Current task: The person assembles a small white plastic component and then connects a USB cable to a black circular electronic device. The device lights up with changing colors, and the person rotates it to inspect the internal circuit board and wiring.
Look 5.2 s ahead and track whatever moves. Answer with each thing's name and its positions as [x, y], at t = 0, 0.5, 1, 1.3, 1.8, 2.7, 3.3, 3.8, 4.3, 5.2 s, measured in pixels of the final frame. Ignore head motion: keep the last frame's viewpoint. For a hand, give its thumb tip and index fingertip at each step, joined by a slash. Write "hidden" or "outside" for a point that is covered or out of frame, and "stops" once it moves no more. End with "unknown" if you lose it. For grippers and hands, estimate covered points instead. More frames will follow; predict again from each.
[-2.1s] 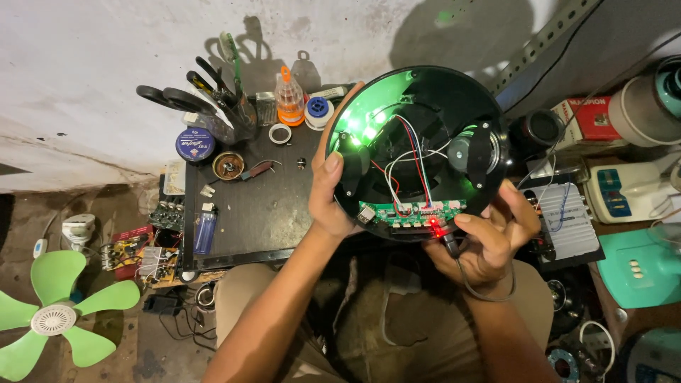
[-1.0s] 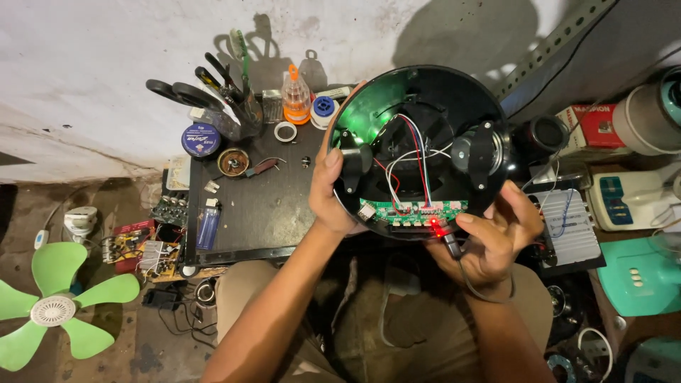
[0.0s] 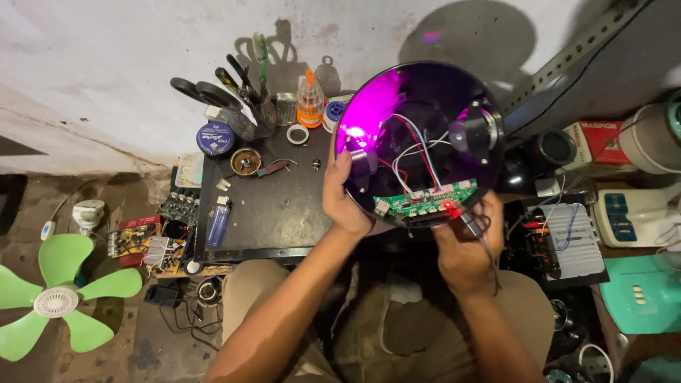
round black LED projector housing: [419, 145] [436, 143] [453, 159] [434, 189] [424, 221] [423, 225] [421, 224] [416, 221] stops
gray USB cable: [487, 249] [509, 224] [542, 197] [545, 142] [477, 125] [460, 125] [456, 123] [449, 120] [447, 122] [444, 123]
left hand: [343, 157]/[349, 121] [387, 178]/[368, 102] [426, 156]/[405, 121] [401, 203]/[382, 174] [417, 202]/[417, 151] [422, 198]/[426, 171] [421, 196]/[420, 168] [419, 193]/[416, 167] stops
right hand: [433, 219]/[472, 188] [465, 209]/[454, 186] [504, 188]/[497, 173] [496, 174]/[489, 161] [454, 178]/[443, 168] [439, 181]/[442, 179] [443, 178]/[438, 179] [440, 169]/[432, 172] [440, 170]/[429, 174] [435, 170]/[426, 177]

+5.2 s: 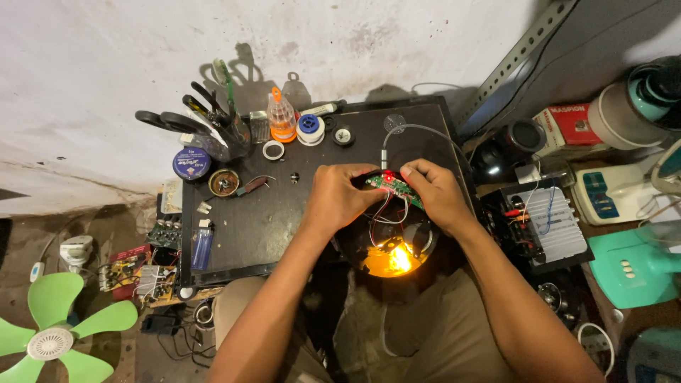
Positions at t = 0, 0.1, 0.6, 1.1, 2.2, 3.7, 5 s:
round black LED projector housing: [390, 222] [391, 221] [392, 221] [391, 220] [391, 221] [397, 218] [446, 126]
gray USB cable: [406, 126] [406, 125] [408, 124] [406, 125] [406, 125] [415, 117] [529, 156]
left hand: [389, 192]/[381, 170] [389, 191]/[380, 169] [389, 195]/[380, 173] [387, 196]/[379, 173] [387, 195]/[377, 171] [391, 187]/[382, 156] [349, 141]/[345, 127]
right hand: [404, 171]/[397, 178] [404, 170]/[397, 179] [399, 172]/[400, 179] [396, 167]/[396, 177] [394, 166]/[396, 175] [417, 168]/[400, 182] [469, 134]/[460, 132]

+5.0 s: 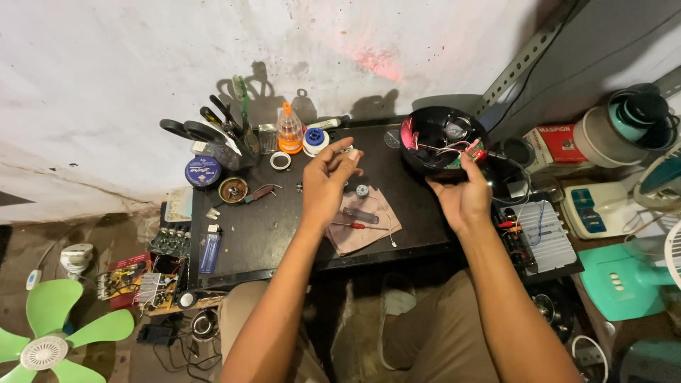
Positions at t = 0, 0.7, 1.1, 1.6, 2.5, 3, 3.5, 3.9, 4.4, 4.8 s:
round black LED projector housing: [443, 143] [437, 141] [433, 143] stops
gray USB cable: [519, 170] [510, 175] [494, 206] [486, 212] [481, 213] [481, 213] [482, 213] stops
left hand: [356, 153]/[351, 140] [352, 152]/[349, 140] [354, 152]/[351, 141] [355, 155]/[353, 143] [367, 164]/[361, 148] [373, 166]/[367, 150] stops
right hand: [464, 149]/[455, 148] [450, 145]/[446, 150] [438, 152]/[439, 165] [433, 160]/[440, 175] [483, 145]/[483, 143] [473, 137]/[463, 146] [465, 134]/[455, 147] [467, 138]/[456, 147] [469, 145]/[458, 154] [478, 149]/[468, 161]

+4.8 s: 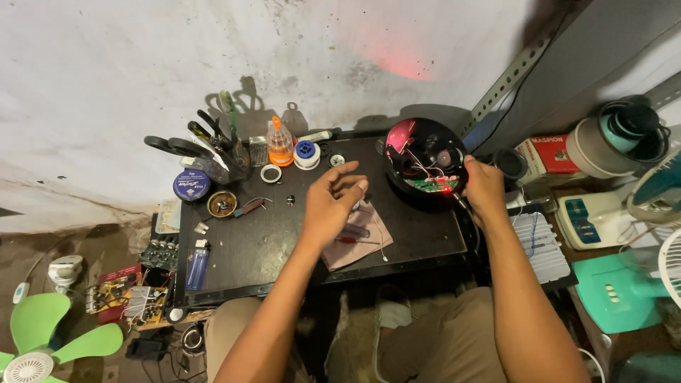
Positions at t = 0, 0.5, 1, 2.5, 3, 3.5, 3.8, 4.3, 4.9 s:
round black LED projector housing: [425, 159] [424, 167] [407, 163] [401, 178] [402, 179] [402, 179] [400, 180] [399, 173] [400, 168]
gray USB cable: [477, 230] [481, 240] [457, 251] [399, 283] [398, 283] [398, 283] [397, 283] [406, 284] [441, 264]
left hand: [363, 184]/[356, 165] [391, 186]/[373, 168] [384, 186]/[361, 159] [332, 189]/[340, 157] [328, 196]/[338, 166] [326, 200]/[336, 173] [326, 198]/[336, 169] [343, 185]/[346, 149] [386, 199]/[354, 147]
right hand: [469, 161]/[459, 173] [471, 168]/[462, 184] [460, 171]/[451, 174] [465, 173]/[435, 165] [467, 176]/[437, 169] [467, 177]/[436, 168] [464, 178]/[433, 170] [461, 161]/[437, 162] [441, 156]/[411, 169]

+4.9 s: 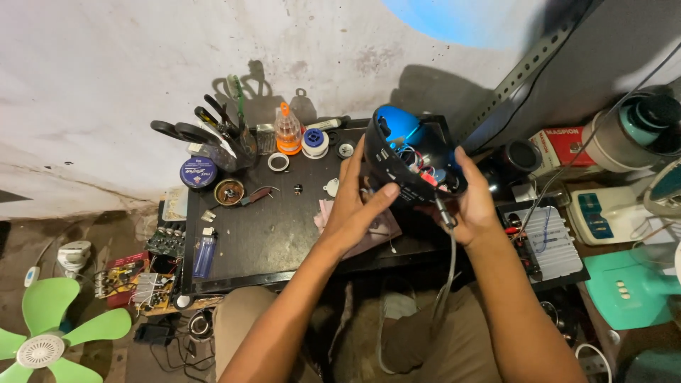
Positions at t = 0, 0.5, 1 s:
gray USB cable: [453, 257] [478, 248] [477, 250]
left hand: [400, 189]/[366, 135] [410, 202]/[362, 140] [406, 200]/[362, 141]
right hand: [456, 146]/[423, 159] [448, 151]/[416, 171] [444, 153]/[409, 173]

